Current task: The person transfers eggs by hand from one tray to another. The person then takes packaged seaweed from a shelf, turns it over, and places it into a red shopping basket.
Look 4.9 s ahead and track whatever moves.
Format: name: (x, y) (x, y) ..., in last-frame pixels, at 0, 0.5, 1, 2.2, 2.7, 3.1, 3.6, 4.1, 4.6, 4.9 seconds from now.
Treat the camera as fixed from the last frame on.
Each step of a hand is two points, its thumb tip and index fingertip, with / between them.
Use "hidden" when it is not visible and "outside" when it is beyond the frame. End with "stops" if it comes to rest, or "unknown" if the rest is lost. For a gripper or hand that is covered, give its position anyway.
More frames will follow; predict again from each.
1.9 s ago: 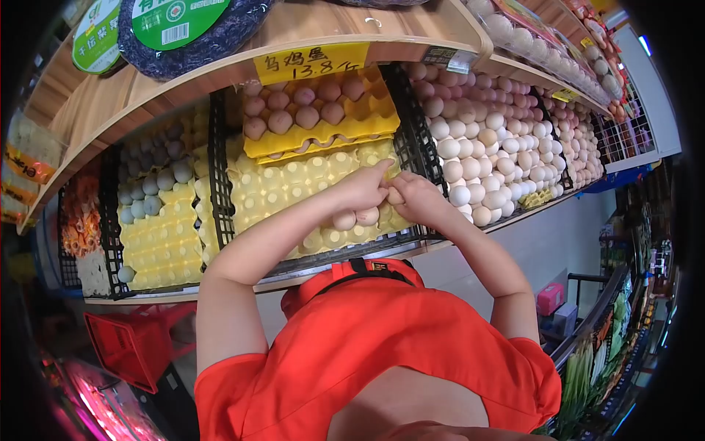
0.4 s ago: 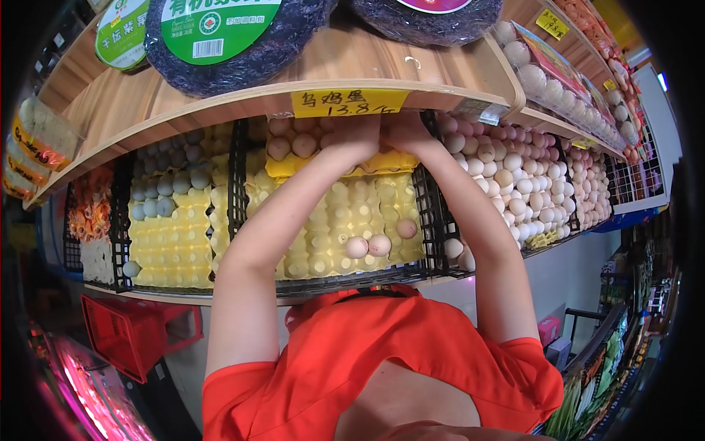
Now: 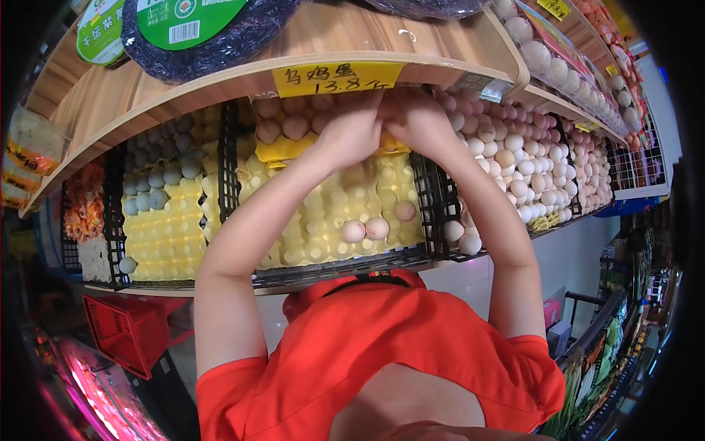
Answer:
brown egg: (348, 98) (348, 98) (348, 98) hidden hidden hidden (374, 199) stops
left hand: (375, 121)/(380, 92) (398, 239)/(418, 207) (393, 244)/(415, 211) (346, 102)/(339, 85) (341, 102)/(337, 82) (347, 116)/(349, 89) (359, 205)/(372, 171) (355, 210)/(366, 176) (351, 192)/(361, 157) (342, 138)/(348, 100)
right hand: (388, 119)/(380, 102) (411, 246)/(411, 225) (407, 247)/(416, 225) (352, 100)/(350, 108) (345, 102)/(347, 110) (362, 112)/(363, 93) (373, 208)/(374, 187) (373, 215)/(370, 187) (380, 190)/(373, 162) (352, 131)/(351, 119)

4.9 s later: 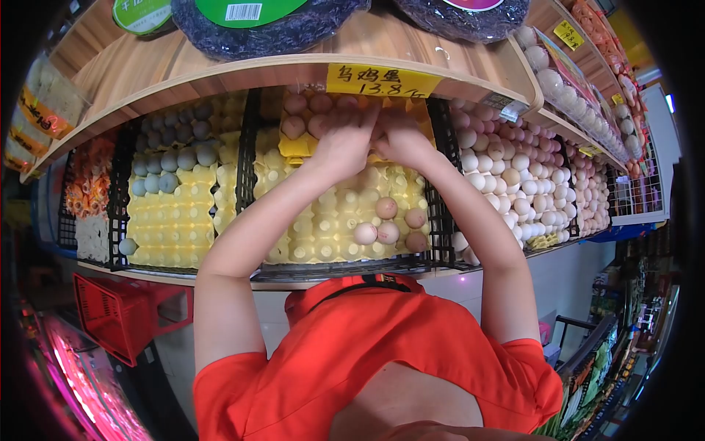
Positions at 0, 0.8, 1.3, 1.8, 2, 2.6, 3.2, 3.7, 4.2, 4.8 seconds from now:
brown egg: (386, 207) (386, 207) (386, 207) (386, 207) (386, 208) hidden hidden (361, 208) stops
tan egg: (376, 140) (384, 181) (368, 207) (365, 208) (365, 208) (345, 201) (337, 211) stops
pinkish egg: (348, 126) (348, 126) (348, 126) (348, 126) (348, 126) (348, 126) (348, 126) (347, 161) (347, 203) (338, 238)
left hand: (366, 141)/(376, 105) (367, 191)/(380, 148) (352, 216)/(364, 180) (351, 217)/(362, 181) (353, 209)/(363, 173) (329, 197)/(338, 166) (325, 213)/(331, 182) (347, 148)/(350, 107) (332, 203)/(335, 159) (328, 246)/(331, 204)
right hand: (376, 136)/(376, 124) (386, 190)/(385, 172) (367, 210)/(366, 203) (385, 208)/(375, 187) (392, 216)/(382, 197) (348, 211)/(343, 190) (339, 215)/(337, 203) (352, 137)/(352, 121) (351, 208)/(352, 188) (343, 252)/(340, 236)

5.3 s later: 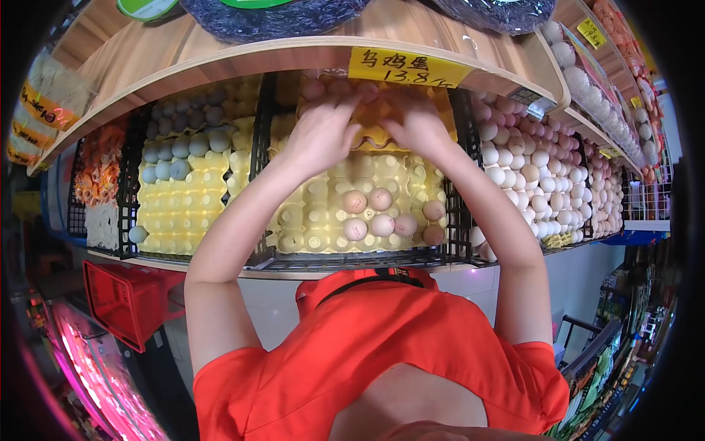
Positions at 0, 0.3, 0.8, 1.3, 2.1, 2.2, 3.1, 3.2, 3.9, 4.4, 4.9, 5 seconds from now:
white egg with pink stamp: (368, 93) (360, 118) (345, 168) (329, 224) (326, 229) stops
pale pink egg: (338, 112) (338, 112) (338, 112) (338, 112) (338, 112) (338, 114) (333, 135) (328, 172) (324, 201) stops
left hand: (357, 126)/(365, 92) (361, 114)/(358, 95) (359, 114)/(371, 94) (313, 221)/(316, 216) (319, 162)/(321, 137) (327, 146)/(325, 116) (324, 161)/(319, 121) (316, 188)/(317, 158) (313, 216)/(316, 196) (300, 135)/(293, 102) stops
right hand: (383, 118)/(383, 102) (366, 101)/(366, 91) (368, 108)/(376, 90) (333, 233)/(330, 215) (338, 174)/(332, 149) (346, 142)/(339, 116) (336, 147)/(334, 119) (333, 184)/(330, 157) (331, 213)/(323, 193) (321, 129)/(315, 114) (312, 122)/(311, 109) (309, 121)/(309, 107)

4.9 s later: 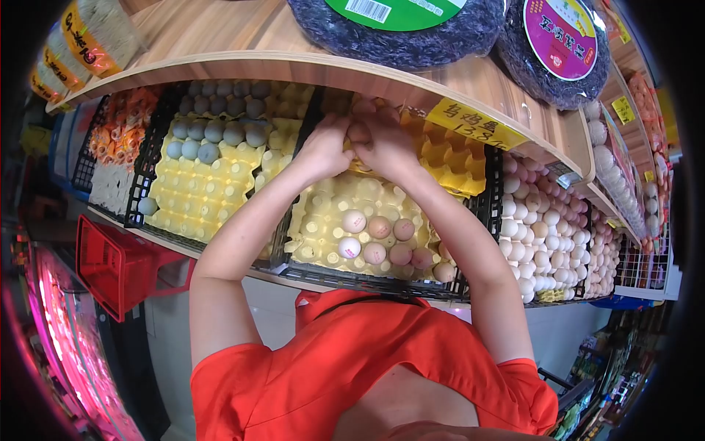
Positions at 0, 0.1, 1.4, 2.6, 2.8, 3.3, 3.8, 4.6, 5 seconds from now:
light brown egg: (358, 132) (356, 132) (322, 242) stops
pinkish egg: (389, 117) (389, 117) (389, 117) (372, 130) (355, 165) (327, 214) stops
cream egg: (365, 111) (365, 111) (365, 111) (365, 111) (365, 111) (365, 111) (365, 111) (357, 134) (352, 148)
left hand: (349, 150)/(352, 121) (349, 150)/(352, 121) (331, 204)/(328, 185) (381, 138)/(382, 117) (348, 175)/(349, 153) (316, 234)/(317, 220) (319, 221)/(319, 206) (356, 122)/(361, 111) (344, 152)/(342, 138)
right hand: (360, 142)/(362, 130) (360, 142)/(362, 128) (364, 183)/(366, 158) (378, 143)/(379, 136) (358, 175)/(358, 152) (329, 225)/(329, 208) (339, 219)/(333, 193) (356, 122)/(361, 106) (351, 161)/(353, 139)

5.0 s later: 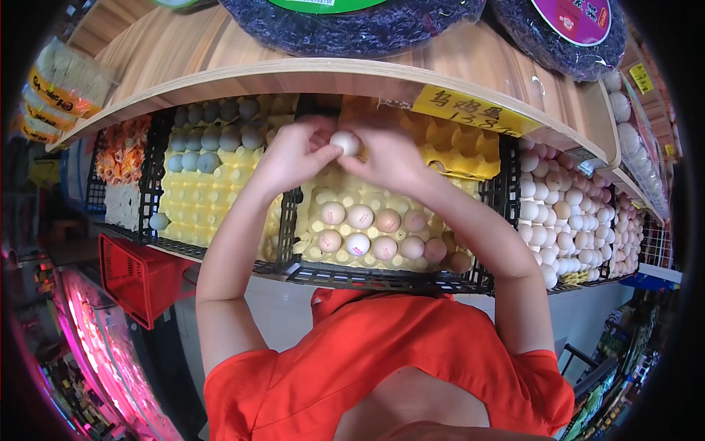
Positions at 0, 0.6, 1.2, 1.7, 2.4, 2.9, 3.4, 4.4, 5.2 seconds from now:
cream egg: (345, 143) (336, 185) stops
cream egg: hidden hidden hidden hidden (381, 146) (368, 187) stops
left hand: (337, 149)/(334, 134) (329, 194)/(323, 181) (328, 178)/(324, 165) (393, 109)/(386, 87) (366, 154)/(370, 137) (352, 209)/(360, 183) (351, 204)/(357, 184) (363, 91)/(362, 77) (382, 209)/(391, 185)
right hand: (345, 159)/(346, 133) (339, 198)/(337, 176) (361, 187)/(350, 162) (395, 97)/(398, 89) (381, 158)/(385, 134) (366, 200)/(365, 176) (374, 201)/(369, 175) (375, 93)/(376, 73) (396, 206)/(396, 182)

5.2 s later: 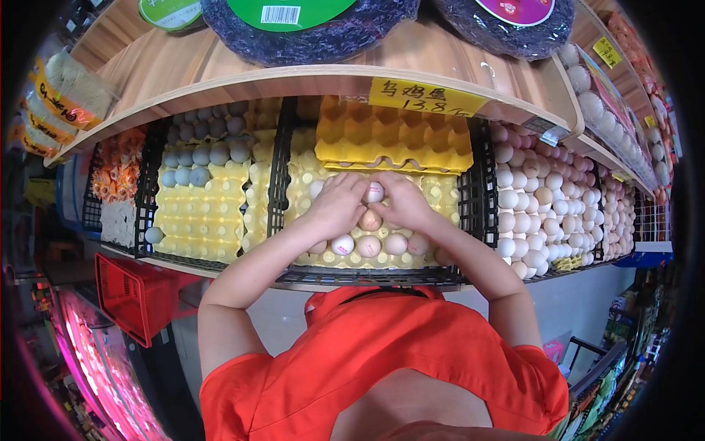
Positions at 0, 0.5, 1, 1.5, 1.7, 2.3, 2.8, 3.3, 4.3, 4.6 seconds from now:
left hand: (362, 208)/(369, 184) (354, 220)/(362, 188) (314, 242)/(313, 214) (316, 244)/(314, 219) (316, 242)/(314, 217) (316, 244)/(314, 219) (316, 244)/(313, 223) (311, 236)/(308, 221) (300, 248)/(300, 235) (280, 264)/(269, 238)
right hand: (375, 204)/(374, 182) (380, 206)/(376, 178) (452, 219)/(456, 201) (453, 220)/(454, 210) (452, 219)/(452, 212) (453, 217)/(452, 212) (450, 217)/(450, 213) (443, 222)/(443, 216) (444, 233)/(445, 230) (420, 245)/(424, 242)

